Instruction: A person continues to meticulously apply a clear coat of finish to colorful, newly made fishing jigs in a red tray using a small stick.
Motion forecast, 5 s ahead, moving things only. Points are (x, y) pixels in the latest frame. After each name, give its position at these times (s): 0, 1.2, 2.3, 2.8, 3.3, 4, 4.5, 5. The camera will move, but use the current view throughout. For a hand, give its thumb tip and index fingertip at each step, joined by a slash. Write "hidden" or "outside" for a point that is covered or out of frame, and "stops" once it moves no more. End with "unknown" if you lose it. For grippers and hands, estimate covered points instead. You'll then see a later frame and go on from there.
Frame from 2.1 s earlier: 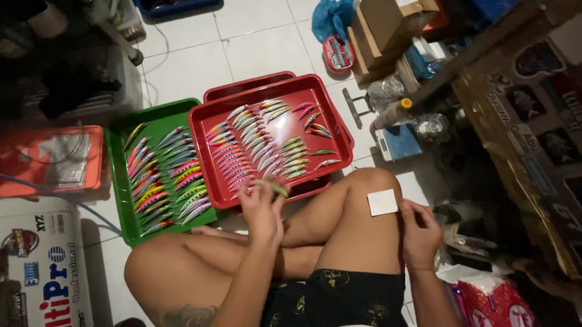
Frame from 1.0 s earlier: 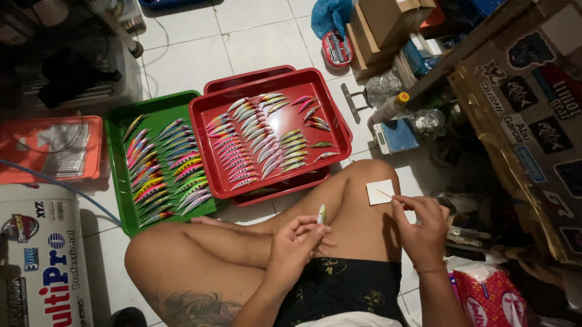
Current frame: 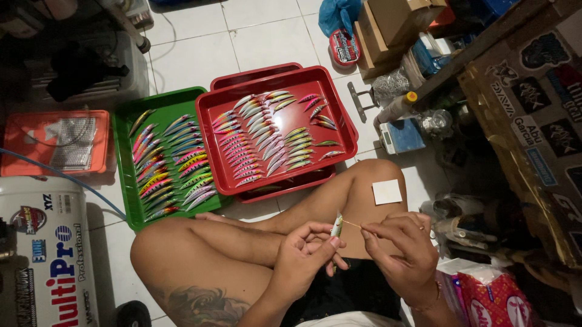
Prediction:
thin wooden stick: (353, 224) (396, 191) (389, 195) (387, 209) (357, 227) (358, 228) (359, 227) (371, 222)
green and white fishing lure: (336, 227) (328, 223) (324, 217) (326, 222) stops
left hand: (336, 242)/(334, 232) (333, 237)/(327, 224) (311, 219)/(315, 215) (321, 222)/(322, 217) stops
right hand: (363, 231)/(365, 228) (408, 202)/(409, 195) (398, 202)/(396, 201) (394, 213)/(394, 208) (366, 232)/(367, 226) (368, 232)/(367, 226) (372, 231)/(371, 225) (382, 227)/(383, 223)

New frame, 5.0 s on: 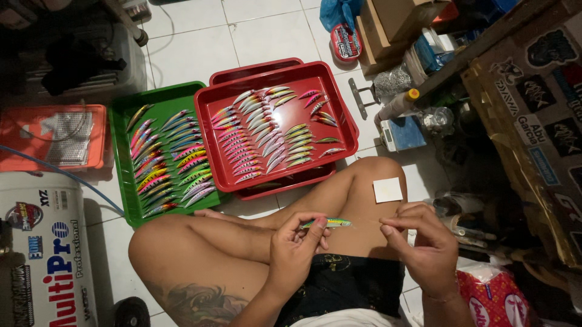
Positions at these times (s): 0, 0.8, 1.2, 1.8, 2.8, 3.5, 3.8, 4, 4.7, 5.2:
thin wooden stick: (373, 221) (361, 224) (395, 216) (418, 183) (414, 175) (411, 178) (402, 192) (400, 195) (391, 194) (382, 213)
green and white fishing lure: (328, 223) (328, 223) (327, 221) (278, 136) (296, 121) stops
green and white fishing lure: (286, 100) (286, 100) (286, 100) (286, 100) (286, 100) (288, 163) (306, 205) (308, 207) (324, 210) (333, 223)
left hand: (322, 221)/(325, 217) (323, 222)/(326, 217) (320, 220)/(323, 217) (285, 137)/(284, 134) (275, 104)/(271, 105) (285, 164)/(268, 158) (307, 209)/(302, 192) (309, 209)/(312, 200) (325, 219)/(323, 215) (335, 225)/(334, 224)
right hand: (384, 225)/(386, 222) (372, 230)/(372, 224) (391, 225)/(400, 218) (422, 189)/(423, 188) (414, 184)/(416, 182) (411, 189)/(413, 185) (409, 201)/(410, 196) (409, 203)/(408, 202) (400, 202)/(399, 200) (391, 218)/(391, 212)

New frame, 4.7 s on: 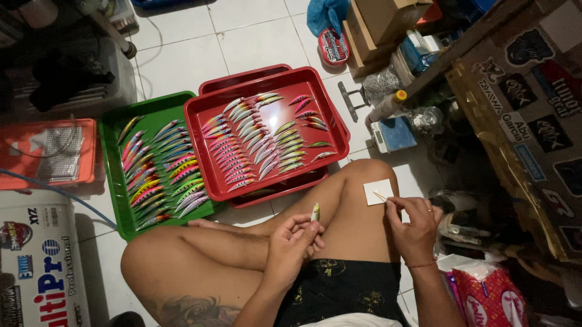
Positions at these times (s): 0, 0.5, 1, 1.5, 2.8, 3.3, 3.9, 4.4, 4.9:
thin wooden stick: (381, 196) (371, 216) (349, 225) (348, 225) (385, 201) (393, 204) (350, 231) (348, 230) (379, 226)
green and white fishing lure: (315, 215) (323, 227) (323, 231) (325, 231) (314, 214) (317, 224) (319, 229) (318, 229) (316, 225)
left hand: (315, 225)/(314, 220) (325, 230)/(325, 228) (325, 235)/(324, 232) (326, 236)/(324, 232) (309, 221)/(311, 218) (314, 223)/(315, 217) (317, 228)/(320, 223) (316, 227)/(319, 222) (310, 223)/(313, 218)
right hand: (390, 203)/(389, 202) (379, 221)/(379, 215) (360, 230)/(360, 227) (365, 232)/(362, 230) (396, 211)/(395, 209) (398, 213)/(399, 208) (363, 235)/(363, 230) (366, 240)/(361, 234) (384, 226)/(392, 222)

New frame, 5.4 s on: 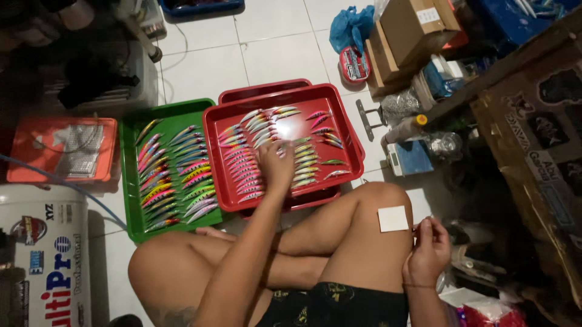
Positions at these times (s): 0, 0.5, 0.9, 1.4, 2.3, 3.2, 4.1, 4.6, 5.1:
thin wooden stick: (425, 216) (427, 209) (425, 208) (425, 208) (404, 224) (397, 231) (380, 259) (361, 258) (364, 259)
green and white fishing lure: (281, 150) (300, 135) (299, 140) stops
green lure with blue back: (288, 114) (288, 114) (288, 114) (288, 114) (303, 233) (325, 242) (342, 254) stops
left hand: (290, 144)/(288, 143) (296, 137)/(300, 138) (291, 133)/(291, 130) (279, 120)/(272, 115) (303, 225)/(300, 216) (327, 255)/(324, 245) (340, 263)/(339, 259) stops
right hand: (428, 224)/(430, 221) (423, 220)/(426, 217) (422, 218)/(424, 217) (423, 219)/(424, 216) (415, 235)/(413, 232) (408, 242)/(406, 240) (389, 265)/(392, 262) (375, 269)/(374, 265) (375, 269)/(375, 265)

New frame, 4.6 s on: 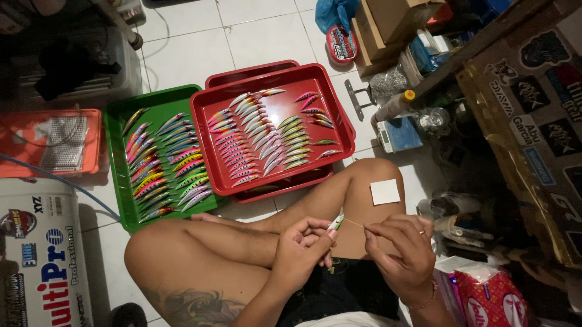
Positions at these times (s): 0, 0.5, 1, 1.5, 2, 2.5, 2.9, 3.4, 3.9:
thin wooden stick: (355, 223) (358, 223) (383, 219) (393, 194) (387, 197) (391, 208) (358, 228) stops
green lure with blue back: (336, 224) (337, 222) (336, 223) (319, 208) (320, 215) (323, 220) stops
left hand: (335, 233)/(333, 229) (336, 234)/(333, 228) (334, 232)/(333, 228) (314, 219)/(312, 217) (312, 217)/(312, 213) (319, 219)/(319, 217) stops
right hand: (368, 232)/(367, 227) (368, 231)/(368, 228) (390, 223)/(392, 220) (403, 202)/(401, 200) (396, 205)/(394, 203) (398, 213)/(398, 210) (369, 233)/(371, 229) stops

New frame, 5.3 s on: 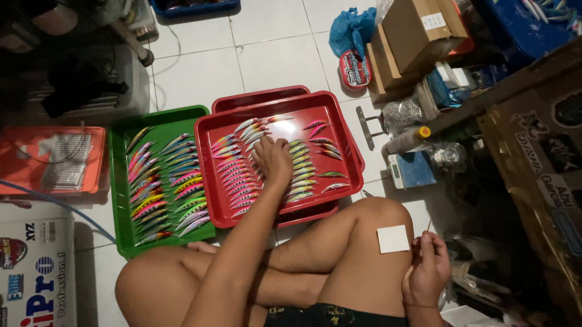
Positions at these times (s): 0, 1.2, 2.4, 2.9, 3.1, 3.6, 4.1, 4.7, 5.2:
thin wooden stick: (429, 226) (415, 234) (400, 256) (350, 294) (348, 294) (347, 290) (373, 288) (397, 249) (391, 251)
red-headed white fishing lure: (279, 118) (287, 180) (323, 268) (322, 283) (323, 283) (324, 283) (327, 281) (305, 258) (305, 260)
left hand: (288, 145)/(289, 146) (272, 193)/(269, 188) (328, 277)/(334, 272) (323, 290)/(328, 291) (323, 292)/(328, 292) (324, 291)/(328, 291) (325, 291)/(329, 292) (299, 268)/(300, 266) (303, 271)/(300, 266)
right hand: (426, 237)/(426, 237) (417, 247)/(420, 238) (413, 269)/(414, 266) (365, 304)/(363, 299) (362, 302)/(361, 300) (363, 303)/(361, 298) (383, 292)/(383, 292) (406, 259)/(404, 255) (402, 261)/(400, 258)

